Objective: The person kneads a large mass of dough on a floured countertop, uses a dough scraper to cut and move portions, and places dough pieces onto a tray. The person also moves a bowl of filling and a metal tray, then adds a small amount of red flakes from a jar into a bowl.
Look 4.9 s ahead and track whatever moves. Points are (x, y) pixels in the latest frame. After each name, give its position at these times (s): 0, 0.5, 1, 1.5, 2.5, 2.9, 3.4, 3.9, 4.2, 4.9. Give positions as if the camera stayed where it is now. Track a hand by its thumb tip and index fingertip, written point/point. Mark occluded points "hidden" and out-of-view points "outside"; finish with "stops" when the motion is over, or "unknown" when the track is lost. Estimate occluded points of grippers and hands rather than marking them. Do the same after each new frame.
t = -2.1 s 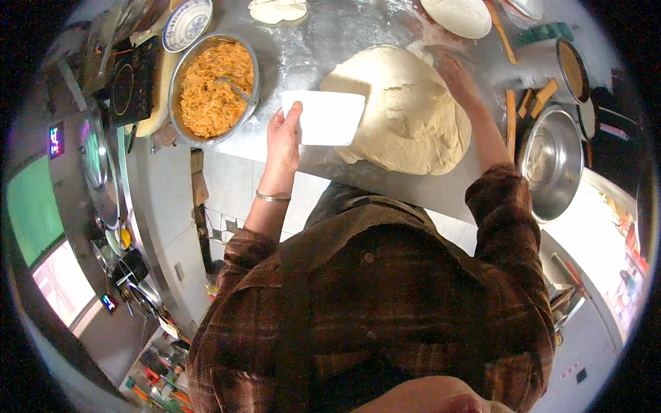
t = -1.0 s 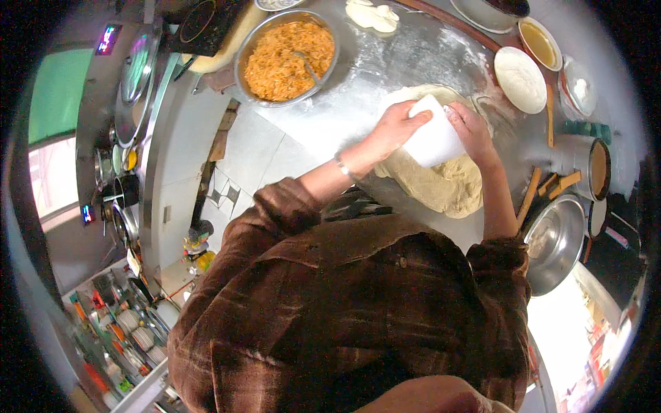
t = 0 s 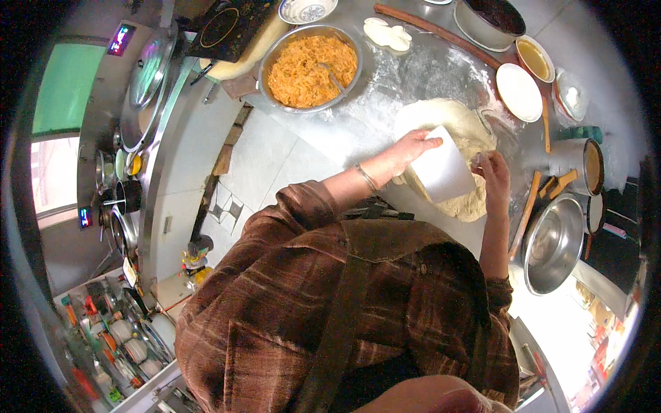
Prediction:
white plastic dough scraper: (442, 165) (457, 182) (455, 157) (356, 130) (356, 121) stops
steel bowl of orange filling: (310, 69) (310, 69) (310, 69) (310, 69) (310, 71) (307, 72) (306, 79) (336, 64) (400, 92) (497, 209)
left hand: (441, 140)/(445, 140) (452, 147)/(453, 147) (431, 117)/(437, 120) (334, 128)/(340, 123) (296, 106)/(308, 107) (294, 107)/(302, 102) (282, 114)/(289, 109) (295, 98)/(308, 103) (334, 129)/(344, 120) (431, 199)/(432, 195)
right hand: (484, 155)/(479, 155) (464, 151)/(462, 151) (488, 189)/(484, 196) (496, 191)/(491, 202) (476, 180)/(476, 173) (478, 186)/(474, 193) (477, 205)/(484, 202) (488, 211)/(485, 213) (511, 258)/(501, 257) (545, 268)/(536, 263)

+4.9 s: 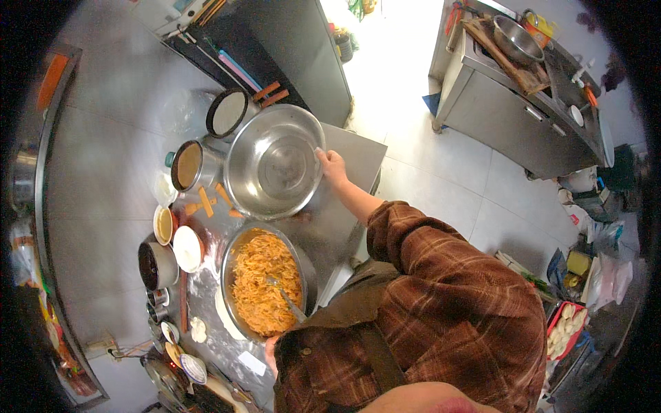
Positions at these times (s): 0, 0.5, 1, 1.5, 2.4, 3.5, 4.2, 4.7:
steel bowl of orange filling: (265, 282) (261, 268) (300, 192) (307, 162) stops
large empty steel basin: (275, 162) (359, 164) (512, 211) (544, 238) (540, 45) (538, 34) hidden hidden
left hand: (278, 339)/(278, 334) (264, 318)/(264, 310) (285, 231)/(286, 229) (296, 201)/(298, 199) (431, 114)/(426, 110) (430, 167)/(414, 162) (342, 395)/(331, 395) (295, 364)/(295, 361)
right hand: (318, 150)/(320, 162) (418, 141)/(412, 146) (557, 255)/(553, 248) (564, 283)/(561, 275) (573, 84)/(569, 85) (516, 67)/(520, 75) (318, 260)/(326, 260) (276, 269)/(279, 269)

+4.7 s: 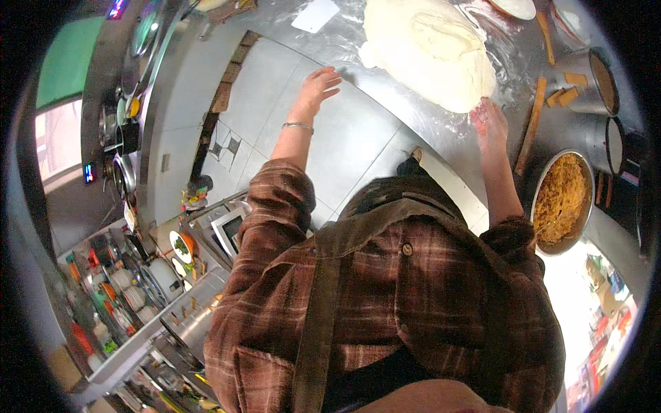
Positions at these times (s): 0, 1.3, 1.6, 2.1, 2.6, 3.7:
large mass of dough: (430, 50) (418, 35) (417, 43) (425, 41) (427, 52) (440, 55)
left hand: (331, 72)/(331, 69) outside (339, 3)/(343, 8) (339, 50)/(353, 56) (362, 8)/(378, 11) (374, 48)/(376, 42)
right hand: (485, 100)/(482, 101) (415, 20)/(440, 16) (405, 25)/(432, 12) outside (395, 8)/(395, 9) (423, 55)/(413, 31)

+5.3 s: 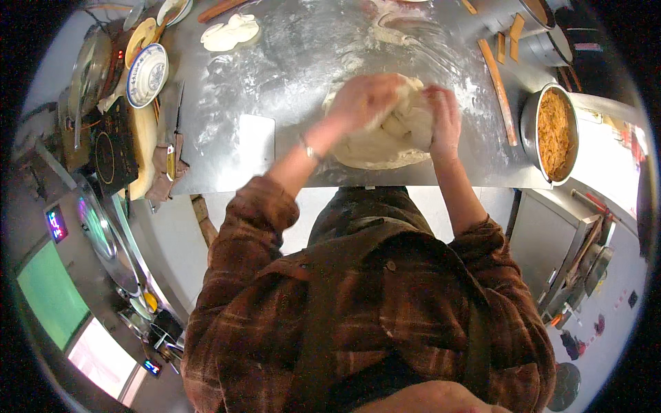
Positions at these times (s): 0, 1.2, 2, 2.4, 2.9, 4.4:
large mass of dough: (380, 122) (384, 103) (380, 109) (365, 103) (365, 103) (359, 73)
white plastic dough scraper: (256, 142) (256, 142) (256, 142) (258, 135) (262, 129) (405, 174)
left hand: (389, 94)/(397, 77) (387, 49)/(380, 47) (351, 51)/(349, 36) (274, 146)/(243, 131) (267, 149)/(260, 134) (350, 117)/(366, 115)
right hand: (428, 97)/(418, 92) (413, 109)/(408, 109) (386, 54)/(383, 37) (403, 118)/(393, 116) (338, 156)/(331, 155) (413, 176)/(412, 171)

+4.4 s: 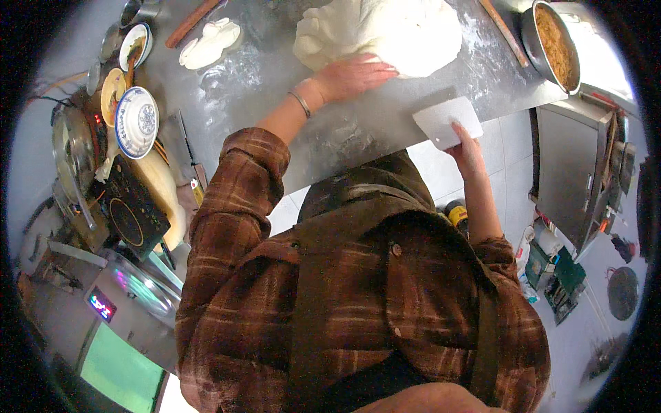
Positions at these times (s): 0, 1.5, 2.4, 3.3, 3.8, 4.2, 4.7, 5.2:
large mass of dough: (379, 34) (377, 15) (359, 57) (364, 59) (367, 77) (362, 76) (352, 41) (369, 77)
white plastic dough scraper: (447, 122) (492, 50) stops
left hand: (376, 82)/(391, 75) (305, 17)/(299, 17) (327, 96)/(323, 87) (323, 103)/(319, 92) (359, 43)/(352, 32) (352, 83)/(344, 55) outside/(302, 3) (371, 71)/(363, 55)
right hand: (455, 121)/(449, 117) outside (361, 61)/(352, 57) (359, 10)/(359, 4) (381, 63)/(374, 51) (367, 61)/(356, 43) outside (377, 63)/(379, 57)

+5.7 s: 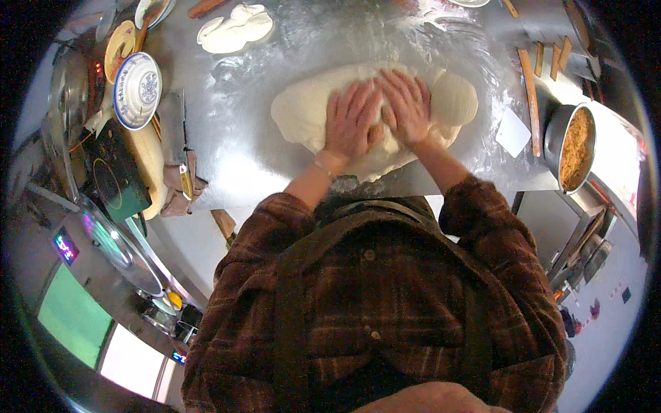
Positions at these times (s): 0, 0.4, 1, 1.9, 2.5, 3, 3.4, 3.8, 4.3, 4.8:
large mass of dough: (375, 117) (373, 76) (369, 65) stops
left hand: (377, 123)/(376, 94) (361, 24)/(348, 16) (437, 102)/(461, 84) (336, 35)/(401, 30) (361, 42)/(387, 24) (349, 66)/(397, 47) (353, 36)/(435, 7) (454, 116)/(493, 83) (382, 60)/(376, 36) (494, 181)/(509, 128)
right hand: (386, 105)/(382, 79) (392, 17)/(388, 9) (518, 110)/(449, 78) (476, 236)/(378, 83) (404, 162)/(390, 106) (425, 90)/(416, 69) (421, 141)/(393, 114) (428, 110)/(388, 93) (480, 80)/(483, 37) (468, 116)/(487, 104)

